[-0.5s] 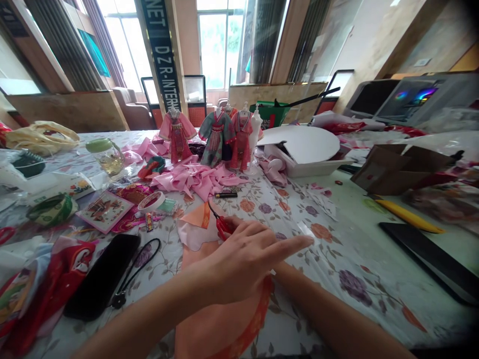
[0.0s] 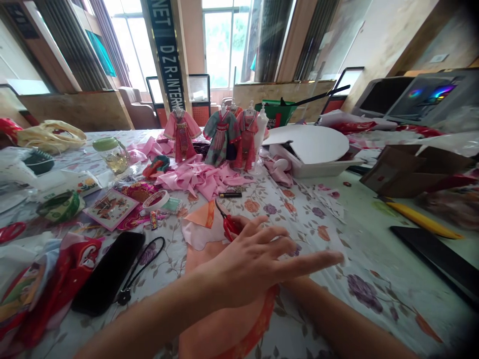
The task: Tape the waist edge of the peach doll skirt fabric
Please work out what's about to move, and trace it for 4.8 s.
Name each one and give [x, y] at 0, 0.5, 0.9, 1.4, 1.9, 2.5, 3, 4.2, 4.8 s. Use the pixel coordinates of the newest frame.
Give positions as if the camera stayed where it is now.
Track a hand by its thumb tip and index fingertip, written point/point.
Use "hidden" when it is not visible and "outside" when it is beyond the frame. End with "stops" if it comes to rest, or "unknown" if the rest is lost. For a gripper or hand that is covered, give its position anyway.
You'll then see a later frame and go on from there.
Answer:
red-handled scissors: hidden [241, 219] [275, 211] stops
short white tape strip: [338, 246] [239, 195] [202, 207] [216, 230] hidden hidden [219, 231] [213, 233] hidden
left hand: [279, 261]/[330, 253] [242, 233]/[235, 197] [183, 207]/[198, 207] [185, 213]/[211, 226] [196, 222]/[217, 239] [205, 230]/[206, 221] [212, 229]/[211, 225] [207, 229]/[211, 233] [206, 228]/[205, 218]

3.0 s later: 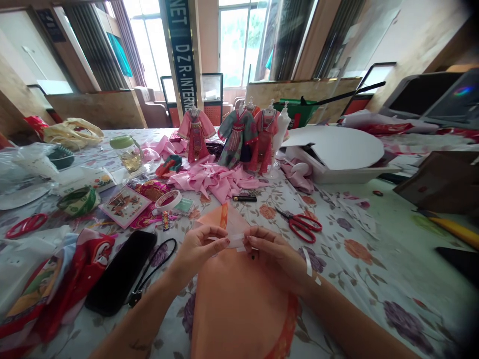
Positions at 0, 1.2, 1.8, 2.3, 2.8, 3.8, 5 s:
short white tape strip: [236, 240] [229, 241] hidden hidden hidden hidden [237, 250]
left hand: [228, 237]/[226, 232] [223, 237]/[227, 241] [221, 235]/[220, 223] [230, 256]/[234, 249] [238, 256]/[238, 251] [225, 256]/[226, 240] [225, 251]/[227, 239]
right hand: [249, 238]/[246, 237] [240, 248]/[239, 243] [248, 230]/[249, 235] [247, 254]/[238, 220] [245, 252]/[238, 216] [246, 253]/[237, 220] [246, 244]/[250, 254]

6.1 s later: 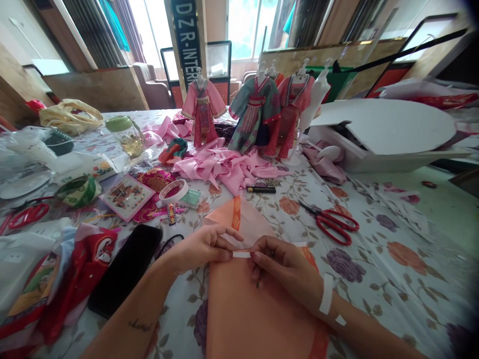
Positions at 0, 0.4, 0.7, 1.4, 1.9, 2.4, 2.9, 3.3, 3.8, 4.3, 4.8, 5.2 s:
short white tape strip: [241, 254] [241, 253] [241, 254] [241, 253] [242, 253] [243, 253] [243, 252] [242, 253] [248, 255] [252, 257] stops
left hand: [238, 257]/[245, 241] [237, 256]/[244, 241] [237, 256]/[244, 241] [237, 260]/[243, 239] [241, 257]/[243, 239] [241, 255]/[245, 244] [240, 255]/[245, 242] [245, 261]/[248, 240] [248, 255]/[247, 238] [251, 257]/[250, 241] stops
right hand: [251, 251]/[257, 261] [249, 251]/[256, 260] [250, 250]/[256, 259] [250, 250]/[256, 260] [250, 250]/[256, 260] [250, 252]/[257, 261] [249, 250]/[255, 259] [250, 251]/[255, 260] [251, 253]/[255, 263] [257, 255]/[256, 267] [268, 257]/[259, 267] [270, 258]/[256, 264]

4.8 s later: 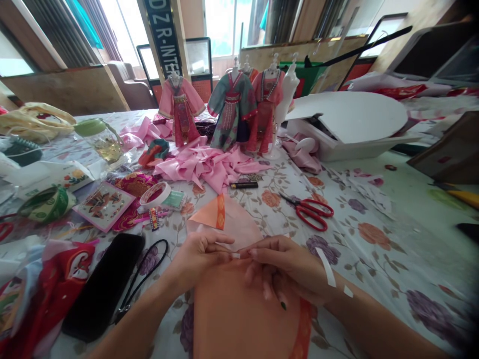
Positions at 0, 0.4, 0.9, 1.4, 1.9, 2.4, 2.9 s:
right hand: [247, 252]/[241, 263] [249, 253]/[237, 260] [254, 249]/[239, 238] [246, 252]/[238, 255] [245, 249]/[239, 254] [245, 252]/[239, 253] [242, 248]/[240, 259]

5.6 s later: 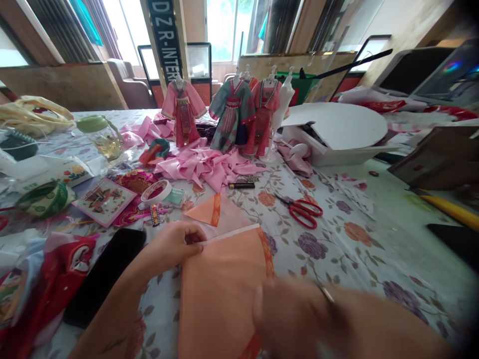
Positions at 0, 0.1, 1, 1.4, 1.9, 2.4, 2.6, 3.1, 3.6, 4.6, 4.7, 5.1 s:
peach skirt fabric with orange trim: [225, 289] [224, 290] [218, 294] [224, 294] [226, 292] [225, 293] [225, 293] [225, 291] [225, 293] [227, 303] stops
white tape backing strip: [241, 229] [236, 231] [232, 237] [247, 228] hidden hidden hidden hidden hidden hidden hidden hidden
left hand: [202, 247]/[205, 249] [201, 248]/[202, 251] [200, 249]/[202, 233] [244, 235]/[252, 228] [243, 234]/[246, 236] [243, 231]/[243, 236] [243, 232]/[243, 235] [245, 234]/[245, 237] [241, 234]/[245, 237] [241, 236]/[249, 237] [241, 236]/[248, 238] [238, 234]/[245, 236]

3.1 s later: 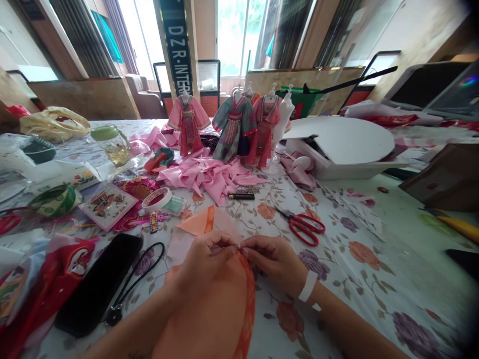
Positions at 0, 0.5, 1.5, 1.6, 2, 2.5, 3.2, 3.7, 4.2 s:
peach skirt fabric with orange trim: [213, 307] [214, 310] [215, 320] [215, 321] [214, 320] [214, 308] [215, 309] [222, 305] [220, 302]
short white tape strip: hidden hidden hidden hidden hidden hidden [207, 254] [212, 252] [218, 250]
white tape backing strip: hidden hidden hidden hidden hidden [219, 237] [211, 220] hidden hidden
left hand: [238, 247]/[239, 251] [234, 247]/[239, 250] [234, 249]/[242, 251] [234, 249]/[241, 251] [231, 246]/[238, 249] [207, 234]/[206, 243] [199, 223]/[198, 228] [268, 192]/[267, 196] [271, 185]/[268, 189]
right hand: [241, 248]/[238, 255] [242, 249]/[237, 254] [242, 248]/[232, 249] [243, 248]/[232, 248] [243, 248]/[235, 251] [250, 242]/[252, 246] [253, 240]/[254, 243] stops

